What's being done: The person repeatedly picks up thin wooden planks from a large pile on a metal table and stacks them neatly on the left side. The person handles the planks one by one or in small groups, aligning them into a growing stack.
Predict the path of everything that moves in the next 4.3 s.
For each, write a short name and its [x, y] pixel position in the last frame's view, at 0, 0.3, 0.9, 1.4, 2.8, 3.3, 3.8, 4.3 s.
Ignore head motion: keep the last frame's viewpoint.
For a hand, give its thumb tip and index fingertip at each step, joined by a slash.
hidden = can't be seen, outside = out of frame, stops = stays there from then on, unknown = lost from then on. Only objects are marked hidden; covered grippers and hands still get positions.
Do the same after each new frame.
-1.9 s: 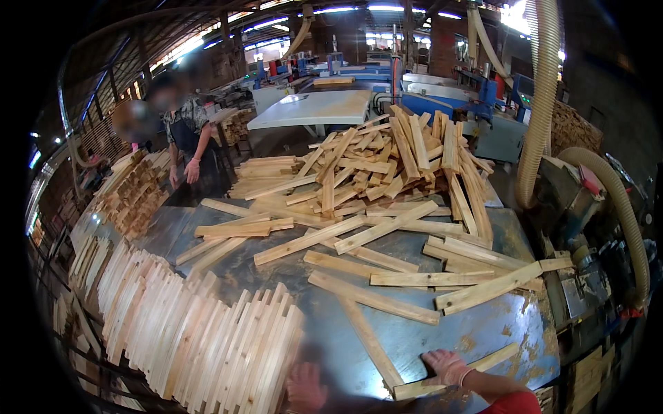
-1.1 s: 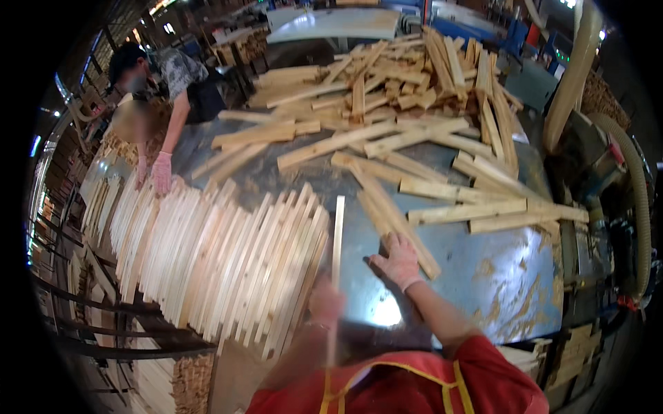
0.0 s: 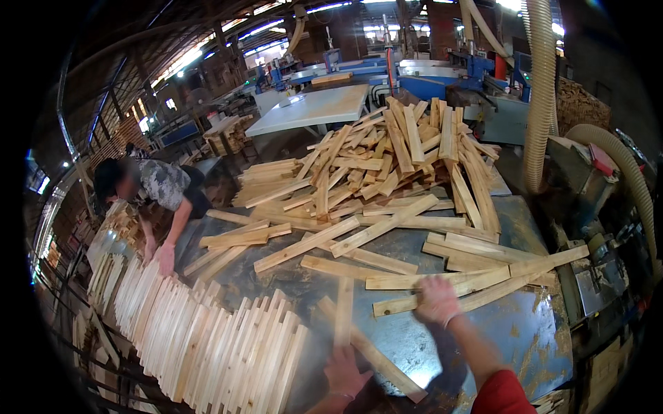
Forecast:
thin wooden plank: [343, 326] [333, 342] [299, 369] hidden hidden hidden hidden hidden
thin wooden plank: [373, 352] [373, 352] [373, 352] [354, 339] [311, 377] hidden hidden hidden
thin wooden plank: [440, 294] [445, 307] [325, 390] [268, 391] hidden hidden hidden hidden
thin wooden plank: [497, 292] [497, 292] [497, 292] [497, 292] [497, 292] [490, 334] [458, 353] [458, 353]
thin wooden plank: hidden hidden hidden hidden [425, 300] [425, 300] [427, 281] [335, 386]
left hand: [368, 373]/[343, 347] [342, 372]/[329, 352] [295, 401]/[287, 388] [310, 403]/[298, 385] [313, 408]/[304, 392] [387, 400]/[382, 378] [395, 399]/[395, 381] [340, 413]/[324, 395]
right hand: [416, 311]/[420, 294] [450, 315]/[447, 298] [358, 369]/[369, 365] [366, 371]/[373, 353] [370, 363]/[375, 354] [466, 368]/[462, 358] [424, 290]/[420, 275] [337, 381]/[352, 376]

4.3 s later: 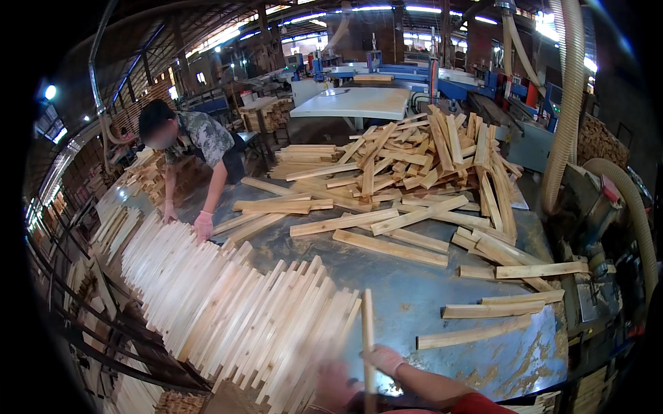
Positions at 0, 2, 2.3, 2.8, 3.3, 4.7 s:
thin wooden plank: [473, 333] [348, 360] [348, 364] hidden hidden hidden
thin wooden plank: [492, 309] [492, 309] [524, 301] [462, 340] [422, 354] [352, 359]
thin wooden plank: hidden [490, 276] [490, 276] [492, 277] [477, 279] [413, 278]
left hand: [359, 386]/[346, 366] [346, 393]/[332, 373] [380, 396]/[377, 374] [432, 365]/[428, 352] [404, 396]/[401, 389] [350, 386]/[347, 372]
right hand: [359, 353]/[370, 351] [364, 365]/[359, 358] [493, 305]/[496, 296] [470, 294]/[471, 270] [458, 307]/[459, 298] [465, 296]/[459, 268]

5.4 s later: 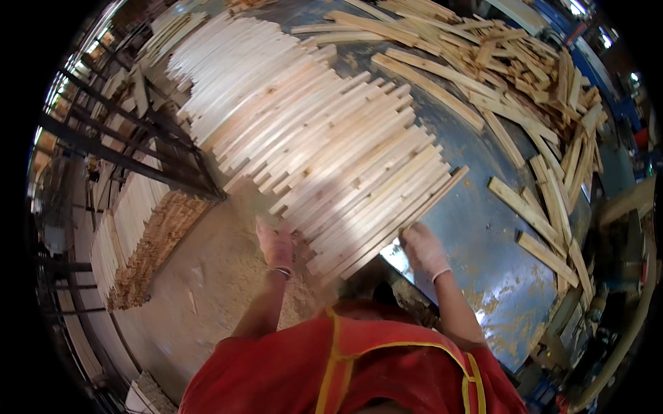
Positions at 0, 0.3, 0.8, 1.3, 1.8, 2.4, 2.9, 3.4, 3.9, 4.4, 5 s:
bundle of wooden planks: [371, 205] [401, 213] [417, 206] [522, 118] [402, 210] [398, 212] [405, 214] [406, 213] [411, 184] [327, 137] [340, 138]
left hand: [288, 221]/[269, 213] [324, 262]/[324, 259] [404, 197]/[380, 185] [452, 128]/[429, 89] [353, 209]/[356, 200] [323, 238]/[332, 234] [331, 234]/[335, 223] [372, 213]/[353, 194] [393, 181]/[377, 155] [255, 115]/[252, 108] [350, 195]/[362, 165]
right hand: [402, 231]/[404, 228] [433, 210]/[447, 204] [439, 209]/[442, 204] [516, 178]/[536, 163] [424, 256]/[438, 236] [407, 241]/[419, 221] [394, 225]/[418, 207] [427, 244]/[434, 241] [427, 206]/[426, 205] [279, 133]/[284, 146] [445, 117]/[460, 112]

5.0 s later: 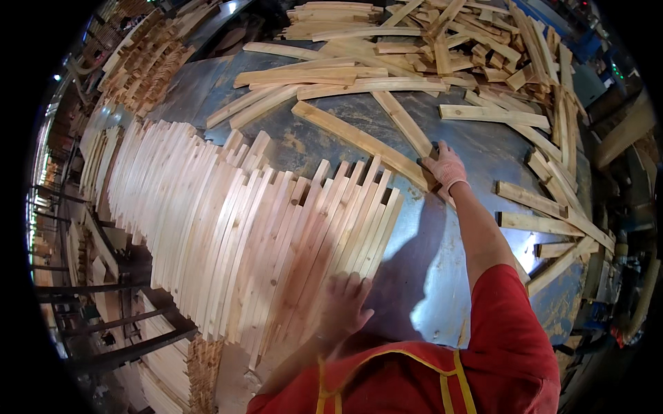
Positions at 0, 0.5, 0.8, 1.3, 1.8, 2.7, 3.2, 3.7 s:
thin wooden plank: [363, 143] [352, 131] [398, 148] [417, 278] [371, 263] [360, 278] stops
thin wooden plank: [402, 122] [402, 122] [426, 132] [427, 283] [381, 266] [369, 282] stops
thin wooden plank: [483, 243] [483, 243] [483, 243] [483, 243] [483, 243] [479, 249] [436, 284] [378, 284]
thin wooden plank: [559, 267] [559, 267] [559, 267] [559, 267] [559, 267] [504, 247] [452, 290] [393, 290]
left hand: [371, 312]/[370, 282] [361, 304]/[362, 280] [360, 304]/[362, 279] [410, 317]/[406, 301] [359, 323]/[346, 306] [445, 298]/[447, 268] [428, 322]/[419, 304] [386, 310]/[377, 285]
right hand: [426, 162]/[439, 144] [405, 170]/[404, 140] [455, 184]/[447, 147] [393, 353]/[409, 317] [361, 308]/[359, 287] [480, 257]/[492, 222] [438, 283]/[448, 254] [398, 291]/[392, 278]

